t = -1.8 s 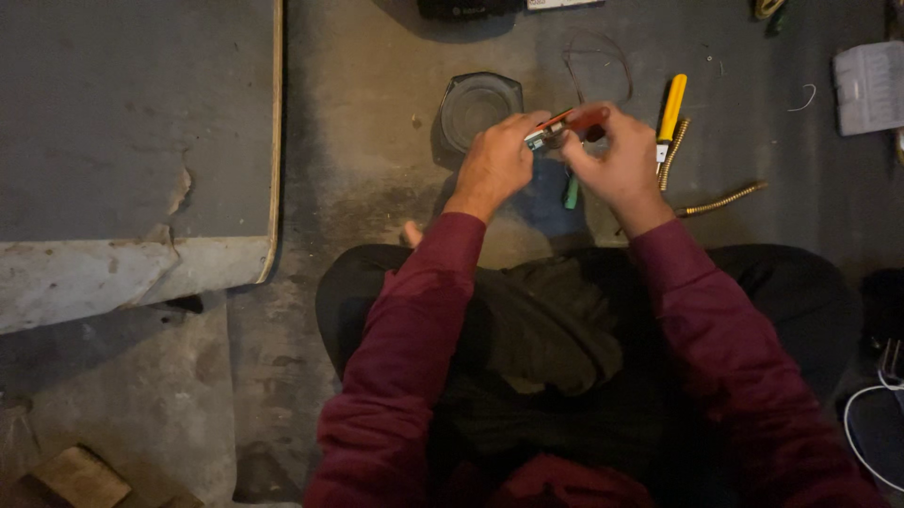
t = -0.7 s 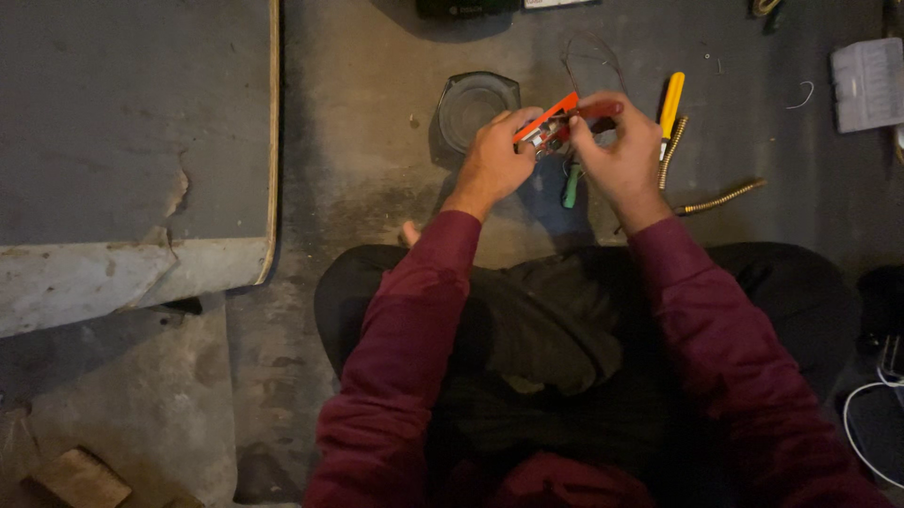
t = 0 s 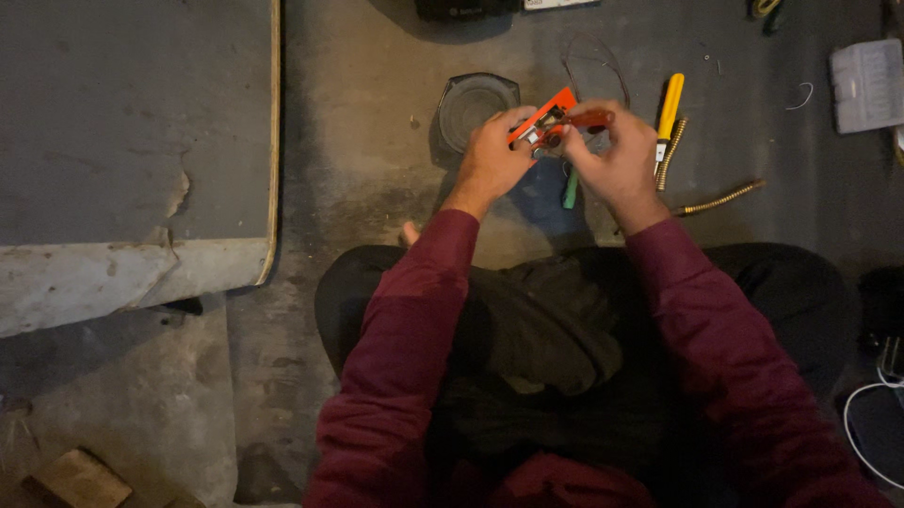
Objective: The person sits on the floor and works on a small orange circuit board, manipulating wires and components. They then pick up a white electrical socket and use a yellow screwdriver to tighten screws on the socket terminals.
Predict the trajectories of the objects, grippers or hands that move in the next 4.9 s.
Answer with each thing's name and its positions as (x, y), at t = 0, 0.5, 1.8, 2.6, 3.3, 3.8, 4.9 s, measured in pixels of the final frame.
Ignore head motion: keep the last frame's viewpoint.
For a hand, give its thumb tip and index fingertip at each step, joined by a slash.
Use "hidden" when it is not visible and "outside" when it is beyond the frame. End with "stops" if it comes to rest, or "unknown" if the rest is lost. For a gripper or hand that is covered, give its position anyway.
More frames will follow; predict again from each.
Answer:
orange circuit board: (544, 123) (524, 129) (537, 129) (534, 123) (528, 120) (521, 112) (541, 122)
red-handled screwdriver: (582, 120) (615, 125) (596, 186) stops
white electrical socket: (660, 152) hidden (572, 123) (570, 119) (570, 114) (570, 118) (587, 128)
left hand: (525, 140)/(533, 107) (513, 133)/(507, 100) (527, 143)/(520, 102) (520, 132)/(521, 100) (507, 135)/(514, 92) (500, 128)/(502, 83) (535, 131)/(527, 92)
right hand: (566, 126)/(577, 109) (599, 127)/(614, 131) (575, 122)/(576, 102) (573, 115)/(572, 98) (563, 122)/(562, 98) (575, 111)/(560, 102) (556, 129)/(565, 125)

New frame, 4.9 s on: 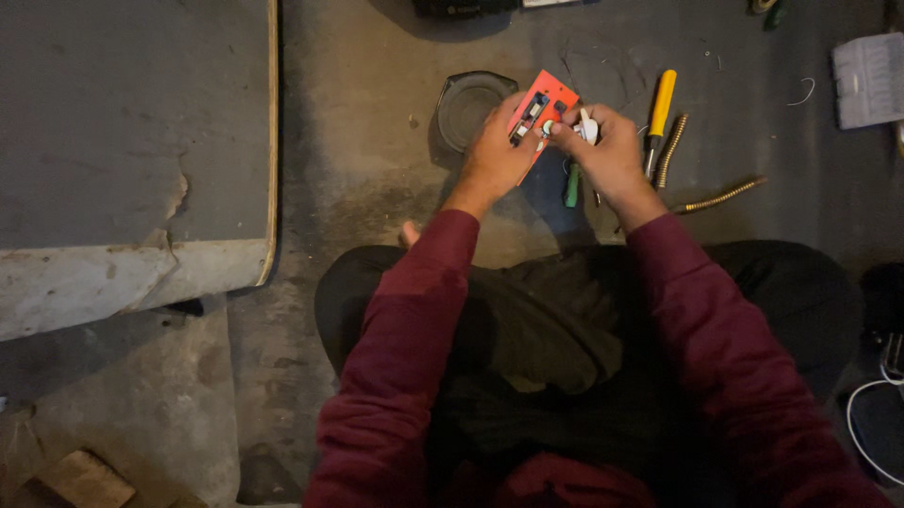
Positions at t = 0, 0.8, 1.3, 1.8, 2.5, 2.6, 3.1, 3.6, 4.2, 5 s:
orange circuit board: (540, 121) (529, 138) (524, 136) (522, 136) (522, 147) (524, 164) (502, 179) stops
white electrical socket: (586, 127) (581, 133) (578, 138) (573, 141) (579, 131) (585, 127) (577, 142) (578, 128) (568, 117) (557, 120)
thin red and black wires: (590, 71) (589, 76) (589, 78) (587, 76) (580, 77) (577, 76) (572, 64) (568, 62) (552, 60) (549, 58)
left hand: (534, 131)/(526, 92) (538, 127)/(520, 122) (538, 133)/(513, 127) (535, 133)/(510, 128) (519, 147)/(501, 99) (525, 136)/(517, 96) (554, 129)/(558, 115) (550, 130)/(554, 120) (545, 130)/(549, 116) (544, 135)/(538, 86)
right hand: (555, 129)/(564, 124) (553, 133)/(553, 135) (551, 139)/(557, 142) (551, 139)/(556, 141) (553, 133)/(553, 129) (561, 129)/(558, 127) (568, 125)/(556, 128) (589, 103)/(566, 119) (577, 113)/(561, 101) (560, 134)/(557, 102)

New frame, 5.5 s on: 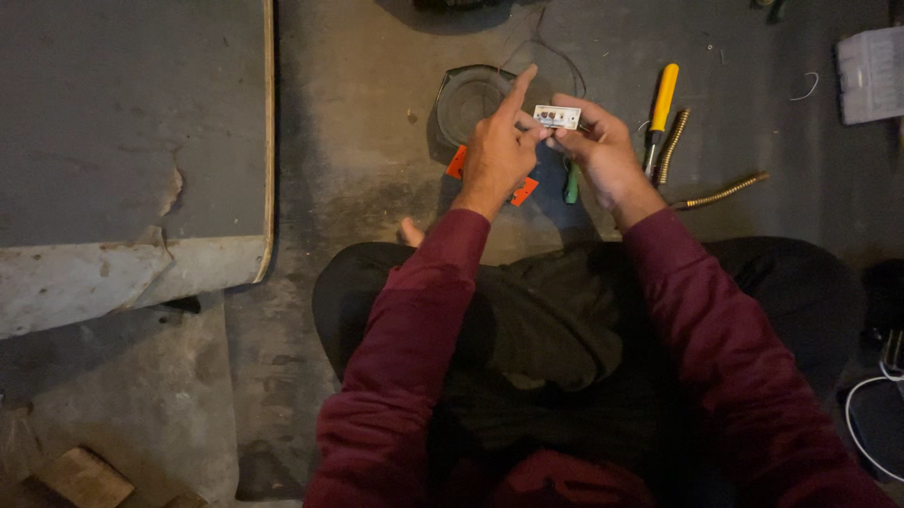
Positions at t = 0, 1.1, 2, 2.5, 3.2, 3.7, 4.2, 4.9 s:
white electrical socket: (557, 117) (552, 121) (553, 124) (553, 126) (548, 135) (546, 140) (551, 137) (553, 130)
left hand: (539, 133)/(531, 67) (535, 135)/(530, 69) (533, 134)/(535, 79) (529, 129)/(542, 103) (524, 139)/(542, 107) (523, 143)/(538, 107) stops
right hand: (558, 131)/(556, 98) (556, 134)/(550, 105) (560, 131)/(546, 110) (558, 130)/(545, 119) (547, 143)/(542, 127) (546, 154)/(544, 129) (550, 148)/(543, 128) (555, 137)/(548, 116)

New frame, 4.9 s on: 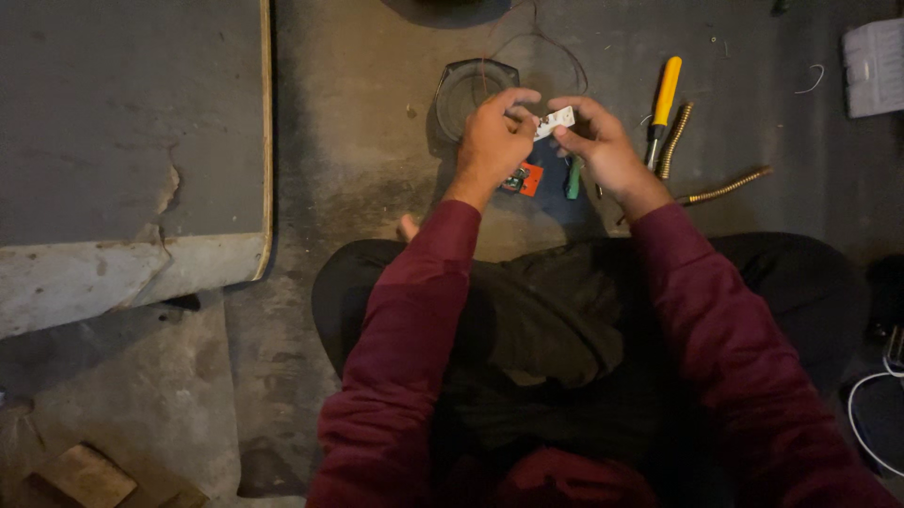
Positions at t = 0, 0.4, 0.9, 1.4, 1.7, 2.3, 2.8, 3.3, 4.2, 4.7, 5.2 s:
left hand: (532, 122)/(535, 98) (525, 125)/(535, 97) (528, 125)/(536, 101) (533, 120)/(536, 100) (537, 129)/(532, 114) (546, 124)/(546, 113) (548, 127)/(552, 116) (544, 127)/(548, 115) (536, 119)/(536, 106) stops
right hand: (556, 130)/(549, 108) (550, 142)/(549, 107) (551, 136)/(548, 105) (553, 134)/(551, 103) (561, 128)/(555, 102) (568, 113)/(550, 101) (575, 111)/(552, 101) (574, 112)/(554, 105) (568, 113)/(560, 107) (565, 120)/(563, 108) (559, 136)/(563, 113)

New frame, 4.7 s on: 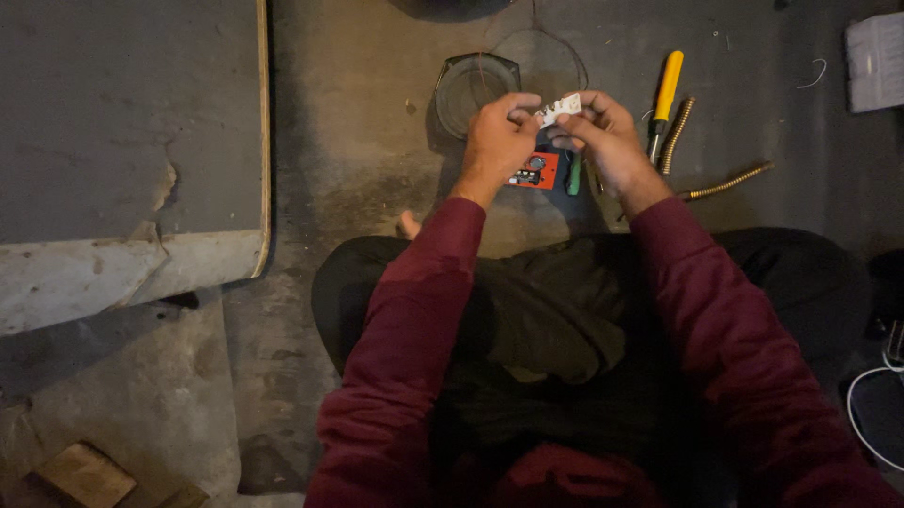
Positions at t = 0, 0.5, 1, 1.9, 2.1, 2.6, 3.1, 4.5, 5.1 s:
red-handled screwdriver: (599, 182) (599, 182) (584, 147) (598, 90) (609, 84) (579, 142) stops
white electrical socket: (558, 110) (551, 112) (542, 110) (541, 113) (540, 116) (546, 132) (546, 126) (537, 115) (536, 114)
yellow-handled screwdriver: (664, 104) (664, 104) (664, 104) (664, 104) (664, 104) (659, 98) (599, 105) (626, 87) (628, 88)
right hand: (564, 116)/(562, 104) (559, 132)/(563, 110) (580, 150)/(598, 153) (586, 97)/(597, 85) (595, 94)/(606, 83) (626, 123)/(638, 111) (606, 121)/(634, 89) (590, 85)/(618, 74) (599, 75)/(607, 81)

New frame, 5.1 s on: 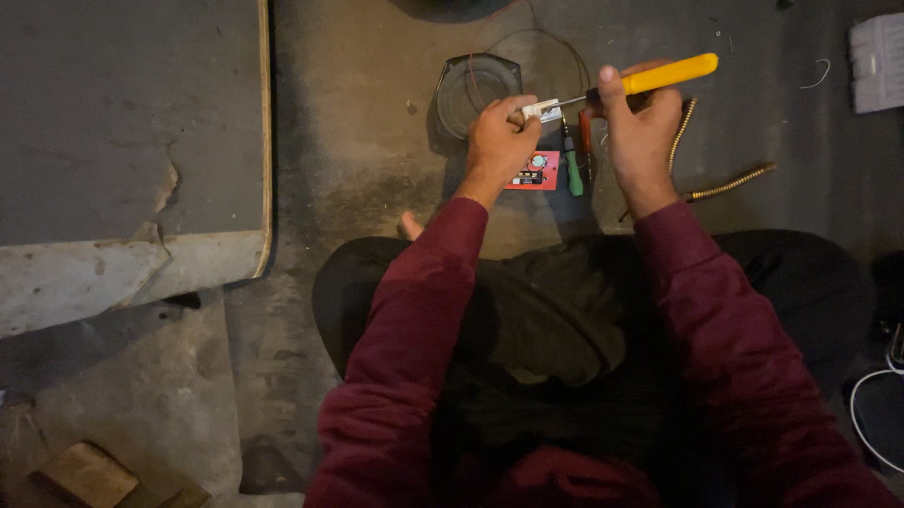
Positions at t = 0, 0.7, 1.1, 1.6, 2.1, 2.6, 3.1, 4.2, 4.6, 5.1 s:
right hand: (605, 72)/(613, 78) (593, 81)/(612, 79) (591, 82)/(607, 83) (589, 90)/(608, 75) (600, 76)/(614, 65) stops

